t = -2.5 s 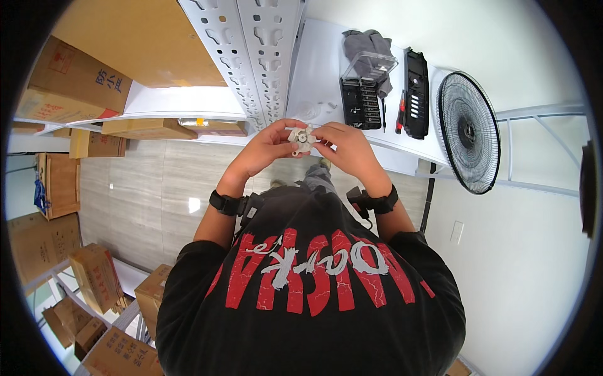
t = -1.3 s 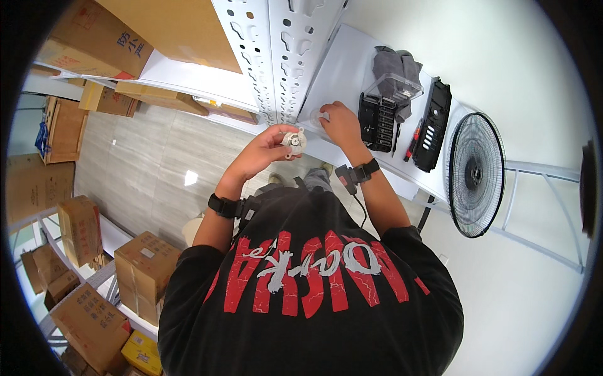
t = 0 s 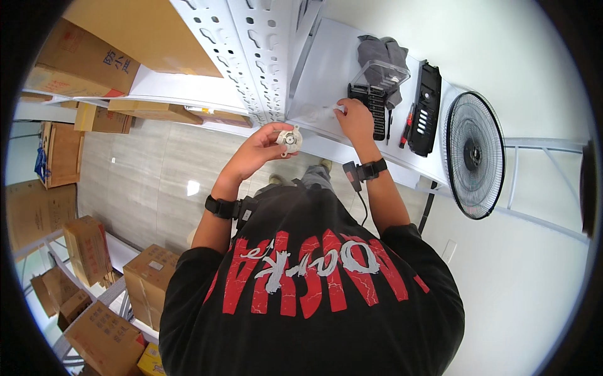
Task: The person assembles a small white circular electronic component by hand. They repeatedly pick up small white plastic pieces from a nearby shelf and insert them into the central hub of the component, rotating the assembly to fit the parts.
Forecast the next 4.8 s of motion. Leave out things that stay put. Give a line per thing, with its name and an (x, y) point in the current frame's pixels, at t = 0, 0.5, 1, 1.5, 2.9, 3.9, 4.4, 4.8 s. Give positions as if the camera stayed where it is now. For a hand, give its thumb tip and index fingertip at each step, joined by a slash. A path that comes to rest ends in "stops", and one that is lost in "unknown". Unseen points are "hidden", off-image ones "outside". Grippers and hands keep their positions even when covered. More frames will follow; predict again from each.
white circular component with dark hub: (290, 140) (294, 141) (287, 141) (291, 136) (295, 153) (293, 149) (287, 145) (290, 143)
small white plastic piece: (339, 108) (337, 102) (328, 92) hidden hidden hidden hidden hidden
small white plastic piece: hidden hidden hidden hidden hidden (338, 111) (327, 96) (329, 96)
left hand: (286, 148)/(293, 129) (289, 148)/(297, 129) (283, 149)/(289, 130) (286, 144)/(294, 125) (290, 160)/(302, 137) (286, 157)/(297, 135) (282, 153)/(290, 132) (285, 149)/(292, 129)
right hand: (336, 112)/(340, 105) (333, 105)/(335, 98) (327, 95)/(328, 88) (325, 122)/(321, 112) (304, 158)/(301, 150) (336, 116)/(339, 108) (325, 100)/(328, 95) (326, 101)/(328, 95)

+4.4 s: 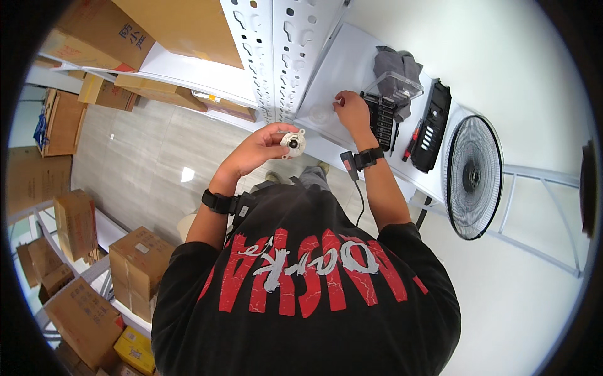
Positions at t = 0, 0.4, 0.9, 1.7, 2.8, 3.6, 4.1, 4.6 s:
left hand: (288, 151)/(299, 131) (291, 147)/(300, 128) (298, 145)/(307, 131) (297, 153)/(311, 136) (291, 145)/(300, 126) (295, 142)/(306, 123) stops
right hand: (336, 104)/(339, 100) (336, 105)/(339, 100) (309, 154)/(312, 142) (307, 160)/(306, 154) (324, 99)/(324, 94) (312, 150)/(308, 138) (309, 153)/(307, 143) (332, 126)/(329, 116)

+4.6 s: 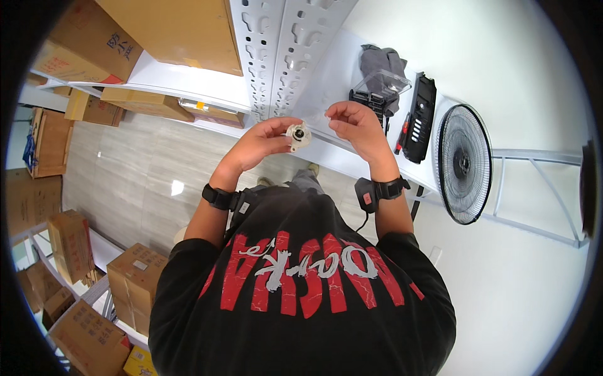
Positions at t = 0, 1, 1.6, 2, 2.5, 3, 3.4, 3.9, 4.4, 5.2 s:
white circular component with dark hub: (299, 135) (290, 130) (303, 133) (304, 142) (296, 148) (292, 146) (280, 148) (273, 145) (290, 138) (309, 146)
small white plastic piece: hidden hidden hidden hidden (306, 155) (328, 128) (331, 93) hidden hidden hidden
left hand: (291, 141)/(301, 123) (284, 136)/(291, 118) (296, 141)/(305, 121) (296, 149)/(306, 128) (287, 157)/(299, 134) (284, 153)/(293, 131) (271, 155)/(276, 138) (266, 155)/(269, 136) (281, 148)/(286, 129) (300, 153)/(307, 135)
right hand: (329, 124)/(325, 115) (320, 96)/(319, 90) (323, 139)/(323, 131) (314, 155)/(317, 145) (307, 163)/(307, 152) (326, 136)/(327, 125) (328, 97)/(331, 91) (323, 87)/(322, 81) (322, 131)/(318, 121) (319, 148)/(324, 141)

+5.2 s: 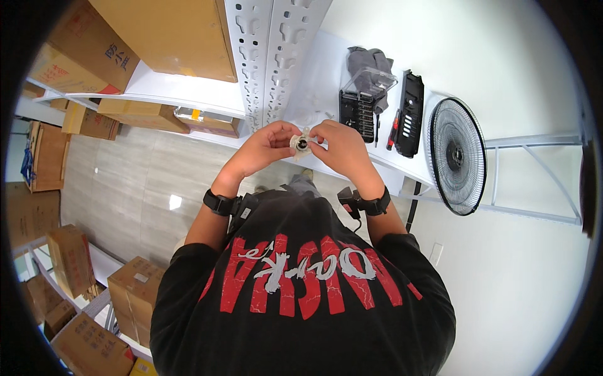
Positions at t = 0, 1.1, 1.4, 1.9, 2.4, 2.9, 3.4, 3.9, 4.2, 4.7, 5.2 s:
white circular component with dark hub: (301, 144) (282, 142) (278, 141) (290, 142) (296, 146) (290, 133) (288, 134) (293, 130) (296, 129) (294, 128) (290, 128)
small white plastic piece: hidden hidden hidden hidden hidden hidden hidden (315, 113) (323, 106) (325, 105) (319, 113)
left hand: (293, 152)/(299, 133) (273, 146)/(278, 133) (269, 142)/(274, 131) (280, 139)/(286, 132) (281, 138)/(292, 131) (270, 120)/(295, 124) (272, 124)/(292, 127) (282, 130)/(289, 117) (287, 138)/(294, 118) (285, 137)/(291, 117) (278, 134)/(285, 117)
right hand: (312, 145)/(315, 138) (321, 91)/(325, 90) (320, 88)/(324, 85) (328, 111)/(326, 106) (304, 150)/(303, 136) (287, 155)/(290, 153) (288, 152)/(286, 148) (320, 110)/(316, 109) (328, 105)/(323, 102) (328, 103)/(326, 102) (323, 115)/(321, 111)

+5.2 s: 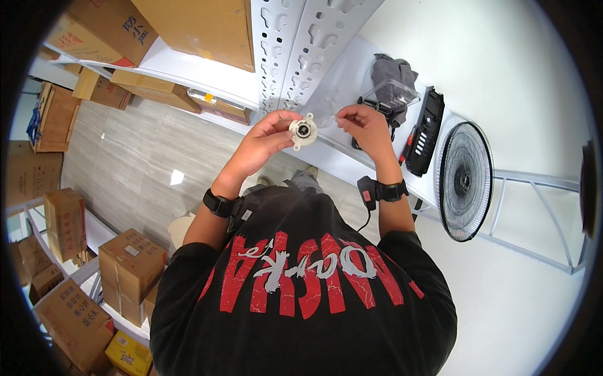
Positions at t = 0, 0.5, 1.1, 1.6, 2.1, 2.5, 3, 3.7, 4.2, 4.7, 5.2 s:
white circular component with dark hub: (303, 131) (307, 130) (307, 134) (308, 135) (311, 140) (310, 143) (310, 145) (309, 150) (303, 145) (298, 146) (295, 157)
small white plastic piece: (335, 118) (335, 143) (361, 158) (335, 143) (324, 139) (323, 140) (320, 141) (320, 138) hidden hidden hidden
left hand: (291, 134)/(300, 118) (294, 138)/(302, 120) (293, 143)/(304, 123) (293, 143)/(304, 123) (295, 145)/(306, 125) (294, 147)/(305, 126) (293, 147)/(307, 126) (293, 147)/(306, 130) (291, 147)/(303, 131) (286, 148)/(298, 133) (287, 160)/(296, 142)
right hand: (339, 122)/(338, 117) (336, 145)/(337, 139) (352, 161)/(360, 156) (337, 144)/(336, 138) (327, 142)/(329, 139) (327, 143)/(329, 140) (325, 147)/(328, 142) (325, 143)/(328, 139) (334, 135)/(333, 127) (314, 158)/(313, 142) (300, 164)/(300, 153)

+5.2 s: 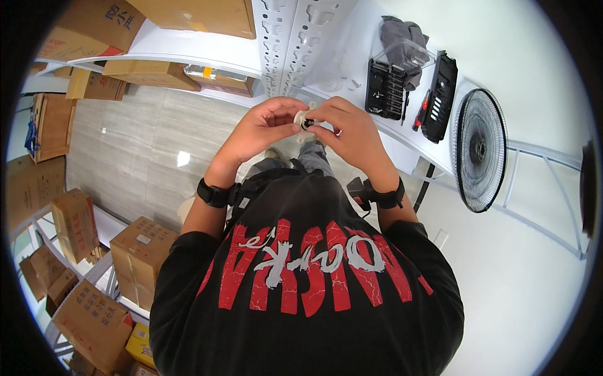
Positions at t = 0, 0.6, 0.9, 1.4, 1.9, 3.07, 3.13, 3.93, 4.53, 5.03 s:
white circular component with dark hub: (306, 123) (309, 118) (311, 114) (320, 120) (319, 119) (313, 110) (313, 110) (294, 109) (249, 105) (245, 145)
left hand: (297, 128)/(307, 107) (297, 119)/(310, 100) (300, 115)/(314, 98) (305, 118)/(316, 101) (305, 113)/(315, 101) (303, 99)/(313, 94) (301, 99)/(311, 94) (282, 105)/(292, 93) (249, 94)/(263, 97) (249, 136)/(260, 144)
right hand: (313, 131)/(312, 118) (319, 120)/(317, 115) (321, 117)/(321, 113) (335, 109)/(333, 102) (334, 116)/(331, 109) (334, 100)/(337, 96) (341, 92)/(344, 88) (357, 69)/(358, 71) (349, 150)/(353, 149) (270, 252)/(274, 251)

